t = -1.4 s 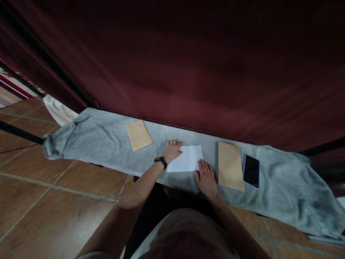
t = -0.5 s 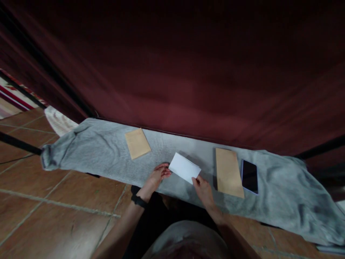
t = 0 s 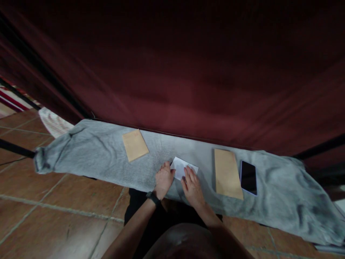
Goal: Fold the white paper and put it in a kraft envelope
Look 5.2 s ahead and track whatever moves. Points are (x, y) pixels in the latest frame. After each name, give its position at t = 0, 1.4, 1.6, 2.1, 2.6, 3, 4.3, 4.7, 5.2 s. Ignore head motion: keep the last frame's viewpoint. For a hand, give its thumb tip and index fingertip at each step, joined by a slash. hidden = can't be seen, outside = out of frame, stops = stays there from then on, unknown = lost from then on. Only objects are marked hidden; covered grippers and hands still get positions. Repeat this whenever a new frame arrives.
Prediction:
white paper sheet: (184, 170) (186, 179) (184, 183) (181, 180) (182, 174) (185, 171) (184, 178) stops
kraft envelope: (135, 145) (135, 145) (135, 145) (135, 145) (135, 145) (135, 145) (137, 147) (158, 163) (160, 174)
right hand: (185, 180)/(185, 169) (199, 178)/(197, 173) (201, 169)/(199, 172) (186, 164)/(183, 161) (186, 183)/(190, 171) (189, 185)/(193, 173) (187, 188)/(187, 176) (169, 174)/(168, 170) (177, 178)/(174, 174)

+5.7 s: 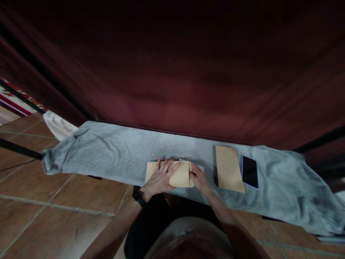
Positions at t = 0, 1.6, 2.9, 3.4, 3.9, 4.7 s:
white paper sheet: (195, 165) (195, 165) (189, 164) (186, 167) (187, 171) (192, 168)
kraft envelope: (169, 174) (173, 178) (155, 174) (154, 175) (156, 174) (167, 173)
left hand: (176, 187)/(178, 164) (175, 190)/(179, 167) (155, 187)/(155, 164) (156, 187)/(155, 164) (158, 186)/(159, 163) (170, 186)/(171, 162)

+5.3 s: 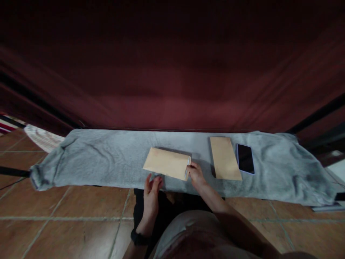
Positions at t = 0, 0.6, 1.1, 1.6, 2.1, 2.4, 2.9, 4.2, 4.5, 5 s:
kraft envelope: (167, 163) (166, 163) (173, 156) stops
left hand: (157, 178)/(152, 174) (180, 176)/(176, 172) (173, 173)/(166, 163) (172, 175)/(171, 168) (177, 152)/(176, 144) (178, 151)/(178, 143) (182, 161)/(183, 153) (188, 190)/(188, 175) (187, 193)/(188, 180) (178, 167)/(179, 157)
right hand: (186, 166)/(184, 165) (184, 169)/(183, 167) (188, 169)/(188, 163) (186, 172)/(181, 168) (187, 172)/(181, 169) (187, 172)/(182, 170) (189, 166)/(184, 165) (176, 169)/(170, 163) (179, 176)/(173, 171) (182, 185)/(177, 176)

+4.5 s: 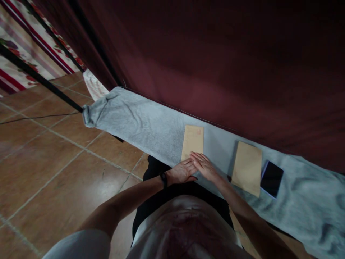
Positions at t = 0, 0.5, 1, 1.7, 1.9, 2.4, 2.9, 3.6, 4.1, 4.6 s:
kraft envelope: (193, 145) (193, 145) (193, 145) (193, 145) (193, 145) (193, 142) (205, 145) (200, 145) stops
left hand: (197, 180)/(201, 170) (196, 154)/(199, 146) (198, 146)/(201, 139) (189, 157)/(192, 148) (187, 156)/(188, 146) (188, 154)/(185, 142) unknown
right hand: (194, 163)/(189, 156) (193, 171)/(191, 161) (195, 167)/(191, 162) (190, 167)/(189, 158) (195, 170)/(195, 159) (193, 164)/(195, 155) (204, 157)/(195, 159) (201, 171)/(202, 160) (202, 171)/(202, 161) (206, 172)/(203, 167)

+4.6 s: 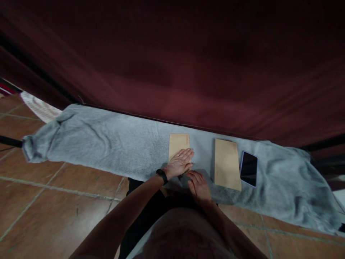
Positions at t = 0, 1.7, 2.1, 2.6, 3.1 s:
kraft envelope: (179, 153) (181, 152) (227, 158) (228, 164) (231, 165)
smartphone in lavender case: (249, 168) (249, 168) (248, 166) (245, 166) (260, 168)
left hand: (192, 165)/(194, 154) (179, 166)/(175, 163) (221, 174)/(217, 170) (214, 175)/(214, 171) (216, 174)/(213, 166)
right hand: (189, 181)/(185, 176) (186, 181)/(187, 170) (254, 173)/(259, 167) (256, 167)/(250, 167) (273, 172)/(269, 166)

